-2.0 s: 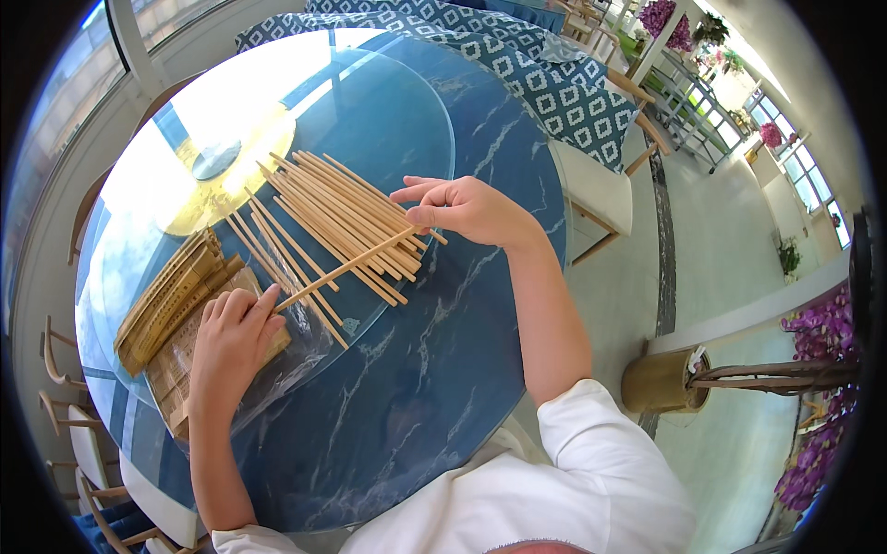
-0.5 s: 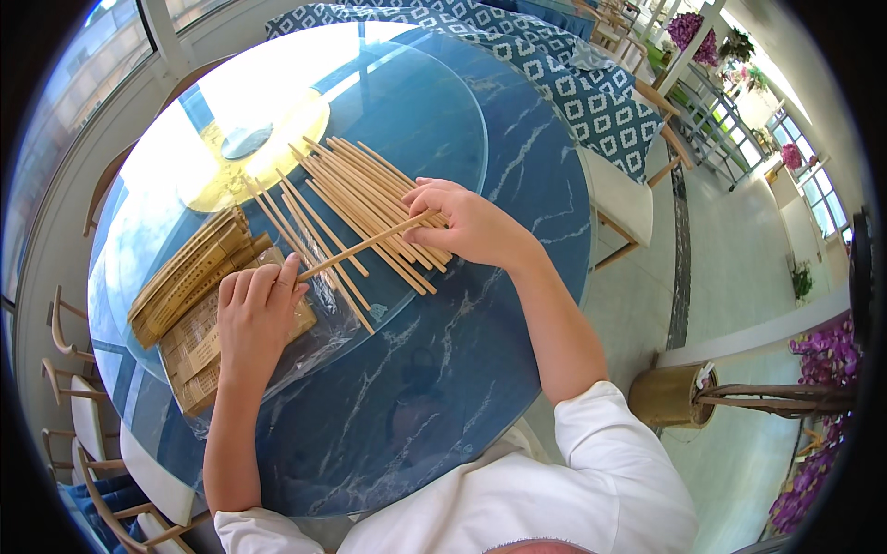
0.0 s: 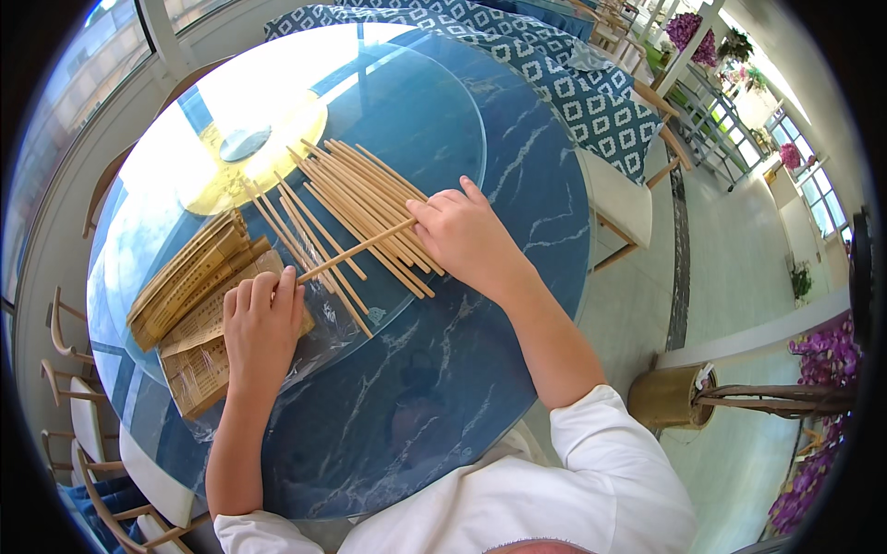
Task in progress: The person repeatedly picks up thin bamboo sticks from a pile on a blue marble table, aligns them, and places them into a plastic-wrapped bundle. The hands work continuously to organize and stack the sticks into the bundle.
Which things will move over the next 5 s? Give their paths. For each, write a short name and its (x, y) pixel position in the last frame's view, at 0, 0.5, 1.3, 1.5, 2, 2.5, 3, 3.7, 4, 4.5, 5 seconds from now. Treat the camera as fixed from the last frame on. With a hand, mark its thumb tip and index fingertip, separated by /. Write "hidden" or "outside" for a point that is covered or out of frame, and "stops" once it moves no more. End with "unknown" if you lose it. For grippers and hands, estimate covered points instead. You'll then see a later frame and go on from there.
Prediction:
thin bamboo stick: (346, 253) (342, 257) (325, 279) (320, 280) (319, 274) (324, 282) hidden hidden hidden hidden hidden
thin bamboo stick: hidden hidden hidden hidden hidden hidden hidden (324, 227) (359, 186) (395, 211) (388, 202)
printed brown paper sleeve: (211, 334) (217, 345) (236, 351) (232, 347) (232, 345) (237, 348) (240, 356) (221, 344) hidden hidden hidden
printed brown paper sleeve: hidden hidden hidden hidden hidden hidden hidden hidden (276, 296) (289, 289) (284, 277)
left hand: (298, 290)/(290, 269) (299, 291)/(291, 295) (313, 298)/(309, 296) (311, 294)/(306, 294) (310, 292)/(303, 295) (317, 298)/(312, 295) (322, 302)/(319, 294) (312, 294)/(307, 280) (288, 298)/(282, 283) (279, 291)/(276, 285) (275, 280)/(272, 275)
right hand: (416, 226)/(414, 205) (414, 227)/(407, 197) (361, 281)/(341, 237) (360, 280)/(344, 244) (366, 280)/(353, 250) (358, 304)/(334, 273) (354, 313)/(329, 281) (364, 247)/(373, 237) (448, 156)/(447, 173) (504, 133)/(488, 163) (488, 134)/(479, 167)

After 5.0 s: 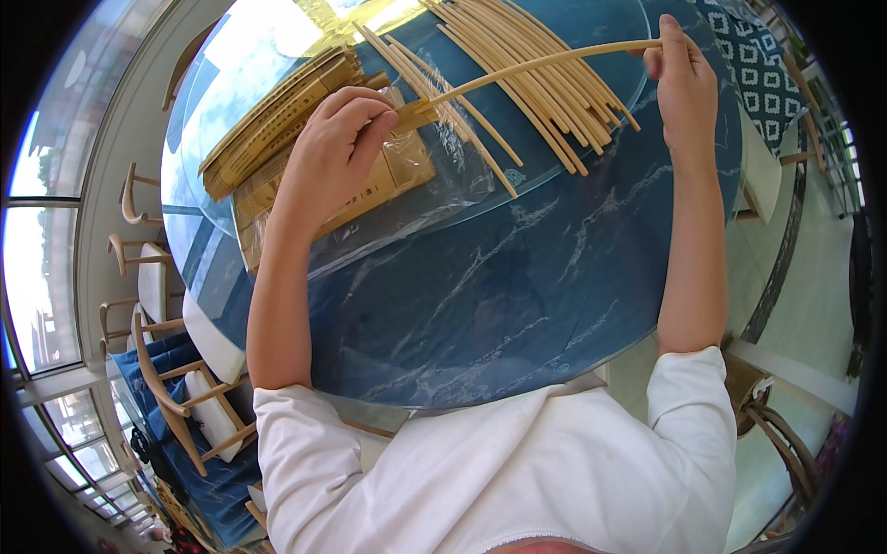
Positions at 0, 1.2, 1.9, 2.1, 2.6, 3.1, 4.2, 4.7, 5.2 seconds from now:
thin bamboo stick: (538, 62) (475, 104) (467, 129) (467, 126) (465, 127) (472, 140) hidden hidden hidden
printed brown paper sleeve: (402, 119) (304, 195) (329, 192) (328, 192) (333, 192) (343, 194) (344, 191) (348, 188) (408, 161)
left hand: (390, 120)/(387, 116) (430, 130)/(423, 120) (447, 148)/(448, 139) (445, 144)/(445, 139) (440, 145)/(446, 140) (456, 156)/(455, 154) (456, 153)/(458, 146) (462, 159)/(464, 151) (422, 172)/(415, 138)
right hand: (665, 26)/(649, 57) (567, 54)/(576, 80) (506, 95)/(524, 101) (539, 92)/(547, 89) (532, 136)/(519, 90) (501, 170)/(482, 119) (499, 172)/(483, 132) (502, 162)/(476, 120) (490, 141)/(476, 118)

